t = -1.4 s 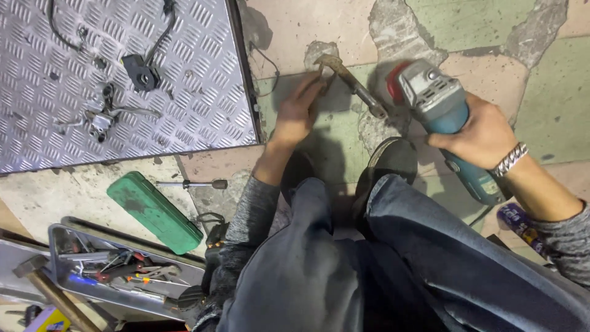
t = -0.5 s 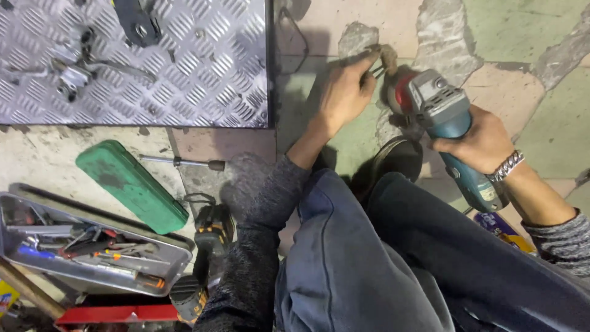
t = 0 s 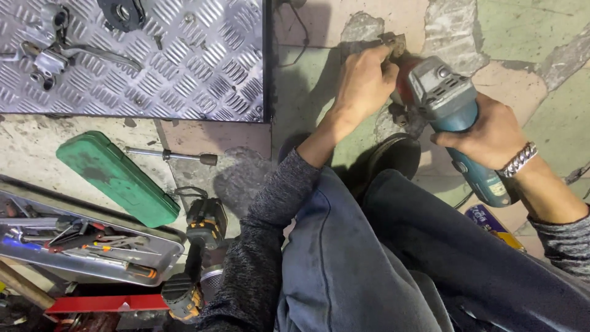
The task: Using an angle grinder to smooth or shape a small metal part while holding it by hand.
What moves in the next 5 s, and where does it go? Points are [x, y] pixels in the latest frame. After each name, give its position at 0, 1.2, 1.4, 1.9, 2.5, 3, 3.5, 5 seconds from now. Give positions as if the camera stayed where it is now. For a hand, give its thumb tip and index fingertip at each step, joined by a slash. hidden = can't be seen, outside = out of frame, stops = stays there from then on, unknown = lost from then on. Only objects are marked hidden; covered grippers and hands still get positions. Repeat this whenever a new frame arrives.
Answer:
teal angle grinder with red wire brush: [457, 121] [476, 114] [472, 114] [476, 120] [485, 126] [475, 115] [476, 112] [479, 139]
rusty metal kickstand: [399, 63] [407, 80] [406, 79] [408, 73] [412, 77] [408, 71] [409, 72] [378, 60]
left hand: [387, 69]/[390, 47] [378, 66]/[395, 43] [378, 64]/[395, 42] [394, 58]/[402, 35] [445, 38]/[444, 38] [457, 34]/[450, 28] [449, 41]/[442, 34] [361, 88]/[349, 73]
right hand: [443, 142]/[454, 107] [456, 133]/[473, 105] [452, 133]/[467, 104] [457, 140]/[474, 105] [466, 145]/[483, 109] [456, 133]/[476, 109] [456, 128]/[477, 106] [462, 152]/[479, 128]

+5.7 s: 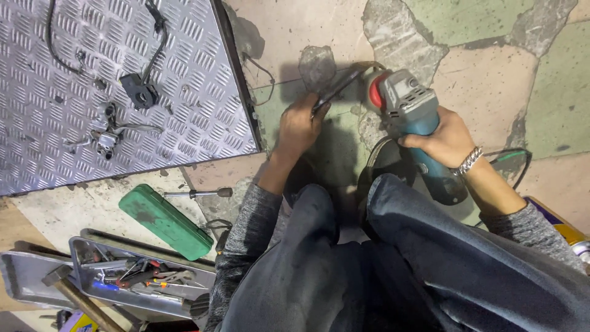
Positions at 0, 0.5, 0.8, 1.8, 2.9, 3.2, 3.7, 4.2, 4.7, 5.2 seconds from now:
teal angle grinder with red wire brush: [420, 127] [413, 122] [414, 121] [421, 124] [405, 125] [419, 125] [412, 128] [410, 124] [433, 129] [417, 134]
rusty metal kickstand: [343, 85] [339, 86] [340, 84] [337, 86] [334, 95] [338, 91] [336, 91] [334, 90] [332, 85] [338, 79]
left hand: [329, 102]/[319, 102] [322, 105]/[323, 106] [322, 105]/[324, 107] [329, 103]/[320, 104] [329, 112]/[323, 108] [327, 112]/[321, 108] [326, 113]/[320, 105] [319, 112]/[317, 102] [317, 102]/[316, 98] [325, 95]/[321, 111]
right hand: [400, 143]/[415, 122] [391, 138]/[407, 117] [390, 137]/[406, 116] [397, 138]/[412, 118] [382, 144]/[392, 124] [399, 138]/[411, 123] [390, 140]/[403, 120] [390, 138]/[405, 118] [411, 143]/[431, 122] [396, 152]/[418, 124]

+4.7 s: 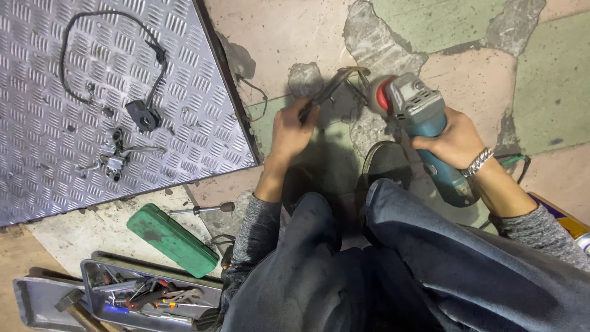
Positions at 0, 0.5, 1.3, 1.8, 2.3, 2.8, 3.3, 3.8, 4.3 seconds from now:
teal angle grinder with red wire brush: [428, 129] [413, 135] [411, 140] [425, 142] [412, 143] [436, 149] [446, 153] [426, 146] [427, 147]
rusty metal kickstand: [327, 91] [332, 85] [350, 82] [334, 86] [344, 90] [340, 98] [335, 98] [337, 99] [342, 101]
left hand: [314, 108]/[313, 104] [321, 101]/[318, 116] [350, 105]/[336, 101] [318, 101]/[316, 124] [331, 112]/[325, 128] [325, 123]/[315, 112] [321, 125]/[312, 121] [317, 123]/[315, 119] [328, 123]/[321, 116]
right hand: [407, 143]/[426, 122] [392, 153]/[413, 125] [395, 160]/[417, 128] [407, 160]/[432, 130] [393, 162]/[415, 130] [423, 170]/[430, 141] [435, 174]/[443, 146] [411, 165]/[423, 142] [412, 167]/[422, 143]

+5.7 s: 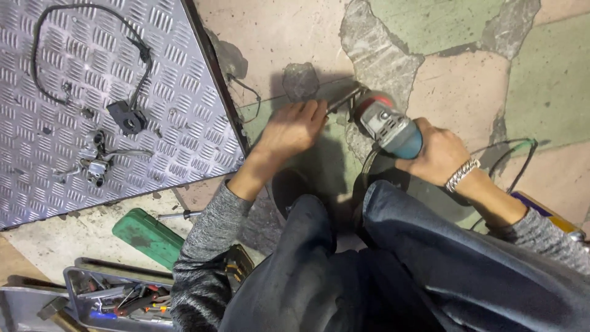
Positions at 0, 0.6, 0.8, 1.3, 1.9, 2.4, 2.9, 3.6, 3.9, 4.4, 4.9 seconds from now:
teal angle grinder with red wire brush: [404, 143] [426, 142] [425, 136] [404, 135] [395, 133] [395, 134] [391, 137] [389, 139] [390, 139] [389, 147] [382, 154]
rusty metal kickstand: [339, 101] [306, 91] [318, 96] [335, 107] [335, 105] [331, 108] [329, 110] [333, 115] stops
left hand: [321, 115]/[320, 104] [284, 101]/[295, 124] [299, 116]/[301, 128] [322, 124]/[310, 128] [322, 125]/[312, 126] [315, 115]/[307, 128] [301, 116]/[302, 132] [306, 127]/[303, 134] [313, 129]/[306, 134] [302, 124]/[312, 122] [304, 124]/[303, 122]
right hand: [393, 162]/[411, 131] [414, 163]/[423, 122] [415, 157]/[426, 120] [389, 154]/[405, 128] [384, 154]/[399, 125] [380, 156]/[398, 127] [375, 160]/[394, 130] [373, 162]/[393, 131] [373, 162]/[393, 132] [372, 169]/[390, 140] [367, 175]/[383, 145]

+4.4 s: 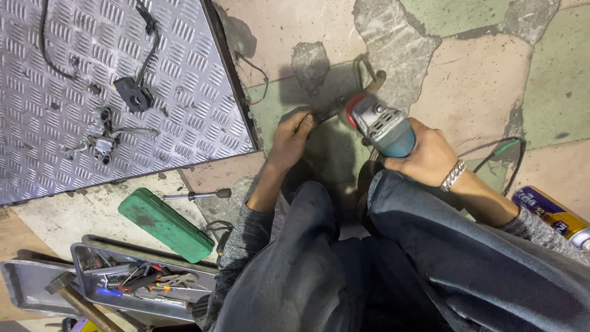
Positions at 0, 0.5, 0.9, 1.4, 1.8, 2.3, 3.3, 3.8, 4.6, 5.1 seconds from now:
teal angle grinder with red wire brush: [397, 141] [389, 148] [413, 130] [407, 132] [404, 132] [401, 132] [413, 123] [419, 112] [418, 105] [409, 117]
rusty metal kickstand: [339, 107] [341, 110] [344, 105] [345, 102] [345, 103] [351, 93] [333, 99] [329, 99] [329, 108] [330, 109]
left hand: [307, 117]/[317, 115] [309, 117]/[308, 115] [327, 120]/[322, 116] [332, 121]/[328, 112] [335, 124]/[332, 120] [343, 110]/[334, 119] [316, 93]/[310, 103] [310, 95]/[304, 107] [311, 99]/[294, 117] [309, 107]/[304, 115]
right hand: [379, 163]/[399, 133] [373, 170]/[391, 139] [395, 151]/[415, 125] [392, 154]/[413, 127] [391, 154]/[413, 125] [388, 153]/[408, 126] [398, 146]/[416, 117] [402, 134]/[420, 106] [398, 125]/[420, 96] [395, 139]/[409, 113]

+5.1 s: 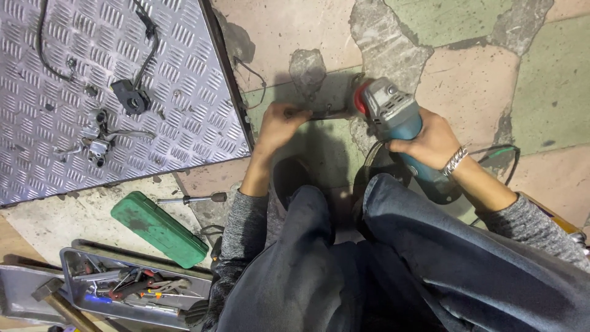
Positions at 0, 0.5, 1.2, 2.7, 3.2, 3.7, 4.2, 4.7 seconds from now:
teal angle grinder with red wire brush: [405, 126] [406, 126] [413, 124] [382, 134] [382, 137] [382, 137] [390, 141] [383, 142]
rusty metal kickstand: [329, 114] [330, 116] [335, 118] [330, 102] [328, 105] [317, 107] [317, 109] [326, 116]
left hand: [309, 111]/[303, 119] [313, 112]/[305, 117] [321, 108]/[303, 132] [318, 126]/[311, 118] [314, 132]/[307, 125] [299, 117]/[296, 131] [289, 113]/[292, 136] [303, 115]/[299, 133]
right hand: [390, 146]/[404, 122] [389, 147]/[402, 123] [395, 144]/[415, 117] [367, 155]/[389, 129] [368, 156]/[389, 131] [365, 155]/[384, 130] [372, 160]/[392, 134] [369, 160]/[388, 134]

